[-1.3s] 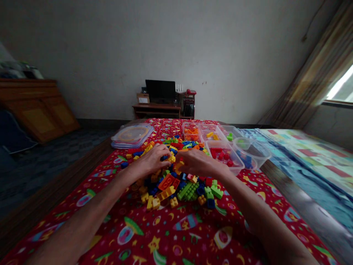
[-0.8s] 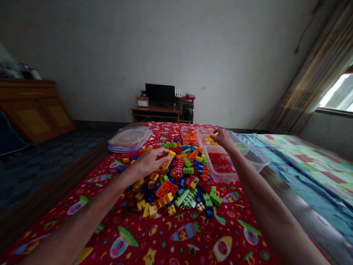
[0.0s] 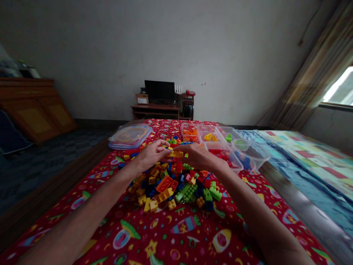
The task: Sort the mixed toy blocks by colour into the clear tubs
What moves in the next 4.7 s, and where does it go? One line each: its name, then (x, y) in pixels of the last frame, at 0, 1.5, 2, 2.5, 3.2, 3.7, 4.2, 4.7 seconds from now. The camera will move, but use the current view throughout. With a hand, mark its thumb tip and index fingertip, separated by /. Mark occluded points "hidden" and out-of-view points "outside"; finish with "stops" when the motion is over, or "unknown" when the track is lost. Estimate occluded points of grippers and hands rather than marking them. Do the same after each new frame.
flat yellow block: (176, 155) (212, 137) hidden hidden hidden hidden hidden hidden
small orange block: hidden hidden hidden hidden (189, 150) (195, 141) (190, 127) hidden
left hand: (175, 151)/(169, 147) (159, 154)/(163, 155) (163, 158)/(165, 158) (166, 166)/(169, 162) (165, 159)/(169, 159) (158, 151)/(161, 149) (158, 152)/(162, 147) (163, 153)/(166, 149)
right hand: (179, 158)/(174, 156) (218, 130)/(217, 129) (211, 126)/(207, 132) (187, 153)/(182, 150) (195, 153)/(192, 156) (201, 146)/(194, 146) (190, 124)/(189, 121) (206, 158)/(208, 164)

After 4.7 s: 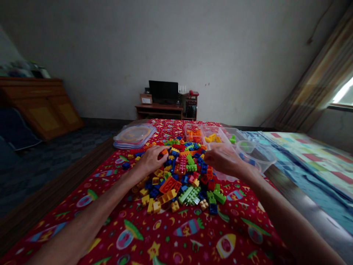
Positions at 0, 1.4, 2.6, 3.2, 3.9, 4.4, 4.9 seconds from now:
long orange block: (199, 153) (199, 125) (198, 134) hidden hidden hidden hidden
yellow block: hidden hidden hidden hidden hidden (186, 148) (191, 142)
left hand: (167, 154)/(170, 150) (172, 154)/(169, 160) (162, 149)/(163, 149) (139, 145)/(143, 143) (158, 147)/(161, 146) (181, 151)/(184, 139) (179, 157)/(181, 150)
right hand: (211, 159)/(213, 166) (206, 124)/(205, 129) (201, 141)/(204, 146) (202, 127)/(202, 132) (184, 151)/(184, 154) (190, 151)/(183, 145) (195, 145)/(195, 147)

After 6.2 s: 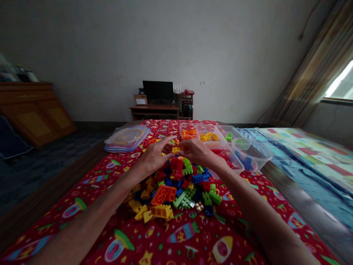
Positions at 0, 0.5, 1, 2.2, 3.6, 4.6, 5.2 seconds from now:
yellow rectangular block: (176, 150) (194, 140) (209, 135) hidden hidden hidden hidden
left hand: (176, 152)/(177, 138) (155, 156)/(160, 153) (155, 166)/(157, 163) (163, 152)/(164, 152) (165, 150)/(160, 145) (154, 170)/(158, 168) (169, 156)/(169, 144)
right hand: (178, 154)/(179, 154) (197, 143)/(195, 145) (215, 133)/(213, 132) (180, 151)/(181, 153) (193, 140)/(189, 140) (218, 133)/(215, 132) (205, 139)/(200, 140)

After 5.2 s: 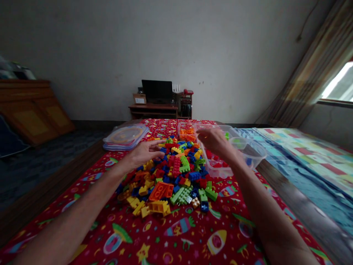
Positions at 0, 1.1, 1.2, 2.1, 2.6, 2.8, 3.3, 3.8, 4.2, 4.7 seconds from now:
small blue block: hidden hidden hidden (162, 146) (196, 135) (224, 130) hidden hidden hidden hidden
small blue block: hidden hidden hidden hidden hidden hidden hidden (168, 147) (192, 137) (244, 132)
left hand: (167, 154)/(167, 142) (149, 159)/(152, 156) (148, 158)/(152, 156) (163, 147)/(161, 150) (162, 149)/(163, 149) (148, 152)/(151, 151) (146, 160)/(151, 158) (167, 153)/(166, 155) (165, 151)/(164, 155) (156, 163)/(162, 159)
right hand: (202, 137)/(197, 139) (245, 137)/(239, 136) (243, 134)/(236, 131) (190, 144)/(185, 142) (197, 139)/(195, 140) (224, 134)/(222, 134) (234, 133)/(233, 133) (176, 156)/(172, 149) (193, 140)/(190, 140) (244, 135)/(240, 132)

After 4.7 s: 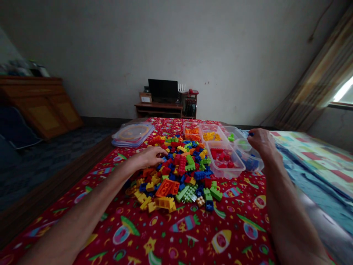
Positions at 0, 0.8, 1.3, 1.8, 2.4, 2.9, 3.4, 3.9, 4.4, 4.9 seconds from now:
small blue block: hidden (165, 158) (181, 154) (244, 132) hidden hidden hidden hidden hidden hidden
long red block: (182, 164) (182, 164) (182, 164) (179, 161) (175, 157) (179, 154) (186, 150) (188, 152) (187, 151) (194, 147)
left hand: (162, 161)/(168, 157) (164, 160)/(166, 157) (183, 155)/(181, 146) (189, 174)/(193, 170) (179, 164)/(183, 156) (178, 156)/(180, 145) (180, 155)/(182, 147) (186, 158)/(186, 145) (179, 153)/(182, 148) (169, 149)/(175, 148)
right hand: (251, 137)/(247, 134) (207, 142)/(205, 149) (182, 158)/(177, 153) (241, 135)/(238, 133) (201, 150)/(197, 153) (182, 160)/(180, 154) (190, 146)/(196, 155) (192, 144)/(199, 155) (189, 144)/(196, 155) (197, 140)/(204, 151)

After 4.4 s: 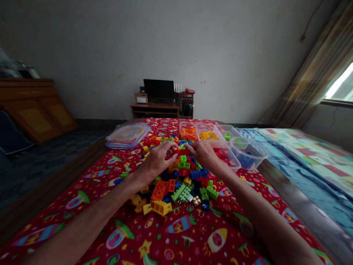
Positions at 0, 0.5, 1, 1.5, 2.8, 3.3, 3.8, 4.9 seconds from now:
long red block: (183, 152) (189, 146) (217, 136) (218, 154) hidden hidden hidden hidden
thin yellow block: hidden hidden hidden hidden (175, 153) (204, 135) (207, 135) hidden
left hand: (174, 153)/(177, 149) (164, 150)/(170, 149) (170, 155)/(171, 155) (164, 151)/(166, 152) (170, 153)/(173, 154) (168, 154)/(170, 156) (170, 158)/(171, 157) (171, 161)/(173, 163)
right hand: (184, 145)/(192, 155) (192, 140)/(200, 150) (220, 132)/(225, 138) (217, 134)/(223, 139) (179, 150)/(180, 161) (202, 140)/(202, 147) (202, 147)/(200, 149) (189, 154)/(190, 151)

